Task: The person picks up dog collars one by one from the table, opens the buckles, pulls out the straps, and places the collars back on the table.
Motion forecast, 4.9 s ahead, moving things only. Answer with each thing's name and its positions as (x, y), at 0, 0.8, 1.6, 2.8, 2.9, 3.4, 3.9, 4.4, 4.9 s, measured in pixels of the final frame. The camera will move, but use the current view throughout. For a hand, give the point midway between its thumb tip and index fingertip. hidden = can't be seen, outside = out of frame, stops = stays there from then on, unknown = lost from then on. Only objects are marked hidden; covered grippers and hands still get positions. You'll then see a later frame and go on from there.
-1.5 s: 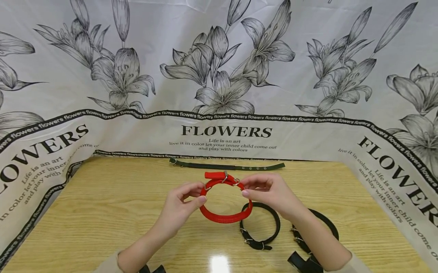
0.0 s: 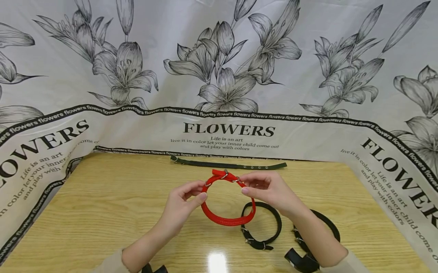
red dog collar: (229, 221) (231, 226) (230, 222) (224, 209) (224, 205) (225, 190) (229, 182) (230, 175) (229, 175)
left hand: (214, 190) (217, 193) (211, 190) (191, 175) (190, 173) (186, 167) (188, 166) (189, 163) (186, 163)
right hand: (247, 185) (247, 183) (253, 183) (275, 172) (276, 171) (282, 165) (288, 162) stops

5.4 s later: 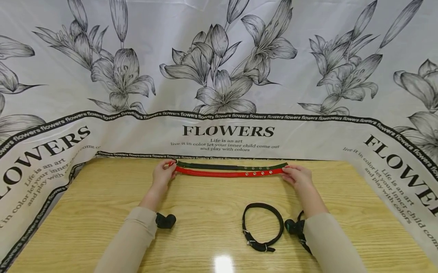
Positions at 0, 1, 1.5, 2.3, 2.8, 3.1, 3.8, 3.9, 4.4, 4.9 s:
black dog collar: (263, 227) (263, 227) (263, 227) (263, 227) (263, 227) (263, 227) (262, 226) (262, 226) (257, 222) (249, 208)
left hand: (183, 163) (184, 162) (178, 163) (204, 187) (242, 224) (261, 246) (259, 246) (259, 246) (254, 239) (252, 221)
right hand: (289, 166) (294, 164) (301, 158) (303, 179) (285, 224) (273, 245) (271, 248) (271, 247) (268, 240) (262, 221)

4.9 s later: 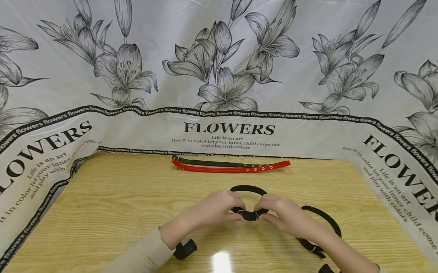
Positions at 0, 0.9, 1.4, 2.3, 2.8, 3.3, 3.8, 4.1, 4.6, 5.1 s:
black dog collar: (249, 203) (234, 207) (228, 206) (229, 205) (227, 200) (219, 194) (214, 191) (215, 197) (215, 198) (213, 203)
left hand: (251, 216) (240, 209) (233, 204) (227, 190) (222, 182) (222, 185) (223, 189) (223, 193) (224, 196) (223, 201)
right hand: (262, 216) (245, 207) (238, 202) (231, 190) (231, 185) (234, 184) (230, 185) (233, 187) (238, 187) (241, 192)

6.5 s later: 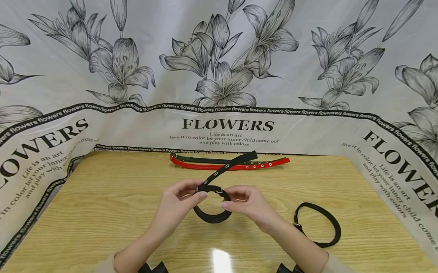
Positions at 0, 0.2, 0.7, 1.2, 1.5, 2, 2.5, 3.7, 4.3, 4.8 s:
left hand: (213, 188) (215, 192) (212, 197) (209, 194) (210, 194) (210, 195) (209, 194) (220, 196) (220, 196) (221, 199)
right hand: (228, 199) (231, 199) (234, 196) (235, 192) (238, 189) (239, 189) (238, 191) (247, 180) stops

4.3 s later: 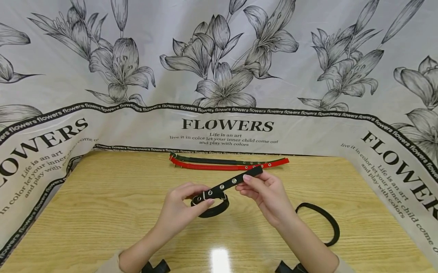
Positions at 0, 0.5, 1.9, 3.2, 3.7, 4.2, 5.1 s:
black dog collar: (215, 196) (213, 199) (215, 209) (217, 207) (220, 207) (217, 205) (225, 200)
left hand: (220, 196) (221, 199) (224, 213) (227, 208) (230, 210) (224, 200) (222, 200)
right hand: (250, 178) (248, 180) (226, 196) (225, 203) (226, 204) (232, 197) (239, 196)

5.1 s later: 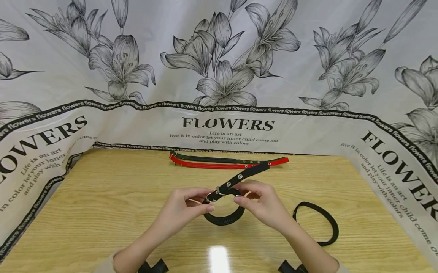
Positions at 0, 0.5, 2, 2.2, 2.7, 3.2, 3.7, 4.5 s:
black dog collar: (225, 199) (225, 197) (221, 200) (219, 202) (221, 207) (221, 210) (222, 210) (226, 207)
left hand: (222, 199) (218, 199) (218, 191) (220, 192) (226, 199) (229, 205) (226, 204) (232, 198)
right hand: (239, 195) (246, 188) (244, 187) (240, 189) (234, 194) (233, 202) (240, 200) (240, 198)

